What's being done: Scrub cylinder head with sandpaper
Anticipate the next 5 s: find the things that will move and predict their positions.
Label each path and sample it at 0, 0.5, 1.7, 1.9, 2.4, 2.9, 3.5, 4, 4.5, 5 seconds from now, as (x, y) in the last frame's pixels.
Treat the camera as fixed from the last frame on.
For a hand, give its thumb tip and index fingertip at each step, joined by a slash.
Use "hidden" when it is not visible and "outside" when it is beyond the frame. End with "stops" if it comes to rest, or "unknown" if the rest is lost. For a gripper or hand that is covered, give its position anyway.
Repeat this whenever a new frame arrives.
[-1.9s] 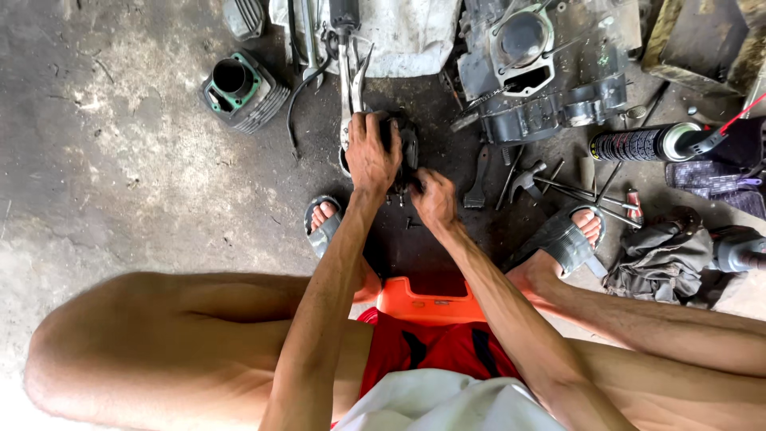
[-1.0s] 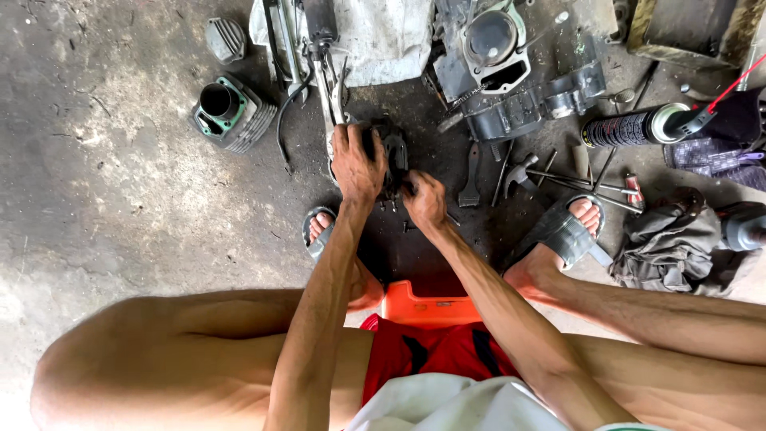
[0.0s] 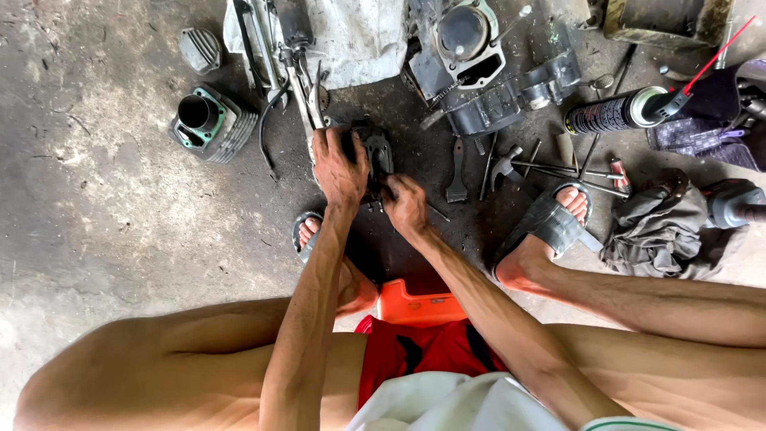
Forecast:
small dark piece of sandpaper: (387, 190) (389, 187) (389, 187) (392, 189) (397, 181) (408, 167) (396, 175) (387, 191) (395, 187) (396, 186)
left hand: (355, 135)/(345, 139) (355, 136)/(344, 137) (352, 154)/(340, 140) (354, 156)/(343, 143) (351, 158)/(342, 144) (350, 160)/(342, 146) (344, 164)/(340, 149) (343, 165)/(339, 150) (353, 166)/(344, 150) (357, 165)/(346, 152)
right hand: (382, 186)/(381, 182) (383, 186)/(381, 183) (382, 181)/(386, 177) (385, 182)/(387, 180) (385, 176)/(388, 174) (404, 164)/(404, 160) (386, 175)/(384, 170) (376, 186)/(373, 183) (384, 187)/(387, 179) (388, 178)/(393, 171)

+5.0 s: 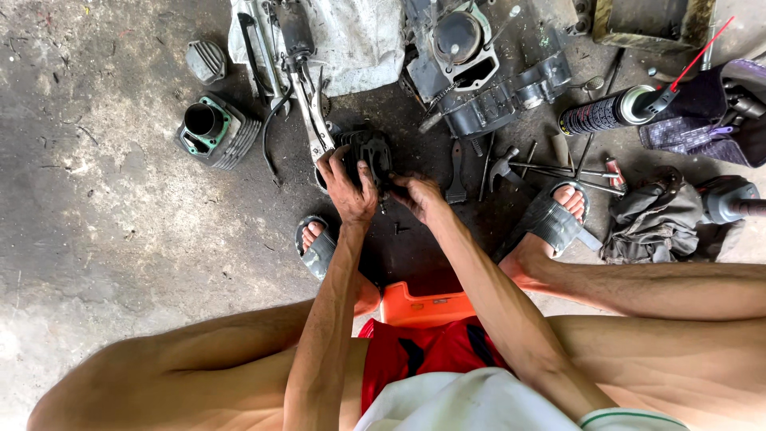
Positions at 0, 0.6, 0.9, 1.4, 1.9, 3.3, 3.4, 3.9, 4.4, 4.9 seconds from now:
small dark piece of sandpaper: (396, 187) (402, 172) (393, 158) (401, 165) (397, 171) (398, 181) (398, 179) (399, 186) stops
right hand: (388, 178)/(393, 172) (393, 171)/(393, 164) (391, 162)/(385, 153) (389, 173)/(396, 161) (385, 173)/(390, 163) (394, 179)/(395, 171) stops

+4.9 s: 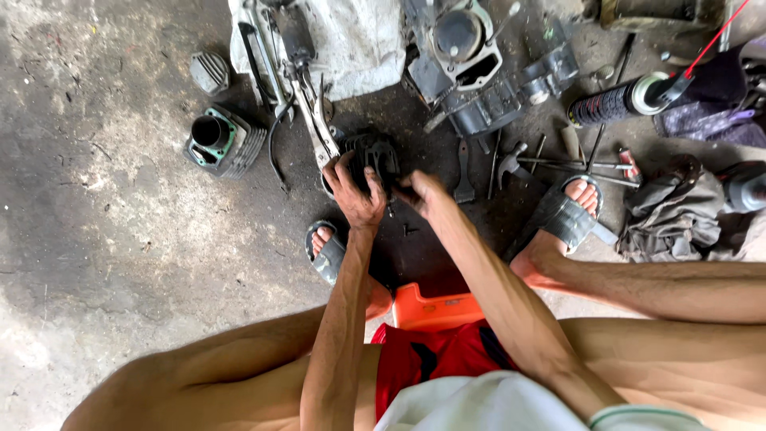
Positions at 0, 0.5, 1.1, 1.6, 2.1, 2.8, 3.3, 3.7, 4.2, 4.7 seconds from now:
small dark piece of sandpaper: (402, 187) (400, 182) (403, 181) (401, 180) (399, 165) (400, 178) (397, 193) (392, 186) stops
right hand: (398, 177)/(400, 174) (399, 172)/(401, 172) (396, 174)/(400, 170) (395, 172)/(399, 169) (390, 163)/(386, 164) (395, 173)/(397, 169) (392, 190)/(387, 185) (391, 186)/(389, 182) (385, 183)/(386, 176) (384, 185)/(384, 177)

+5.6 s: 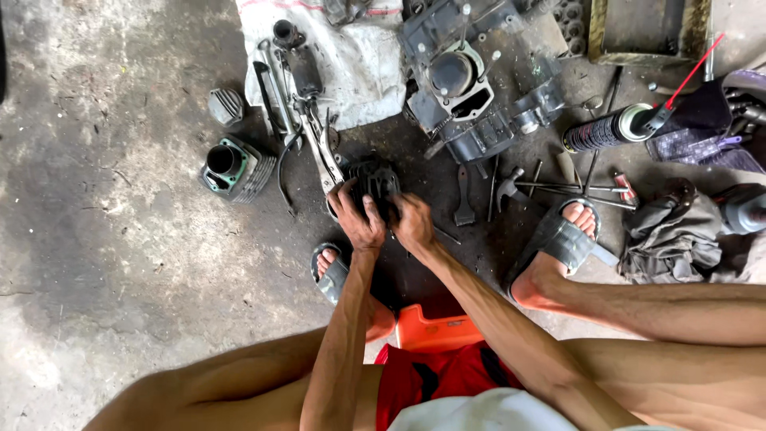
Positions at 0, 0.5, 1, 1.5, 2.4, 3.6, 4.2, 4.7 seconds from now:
small dark piece of sandpaper: (393, 208) (414, 203) (404, 205) (400, 208) (403, 194) (388, 187) stops
right hand: (388, 206)/(387, 200) (401, 199)/(409, 198) (397, 198)/(402, 198) (393, 197)/(395, 200) (389, 193)/(394, 192) (396, 192)/(384, 195) (394, 196)/(385, 190) (390, 189)/(383, 185)

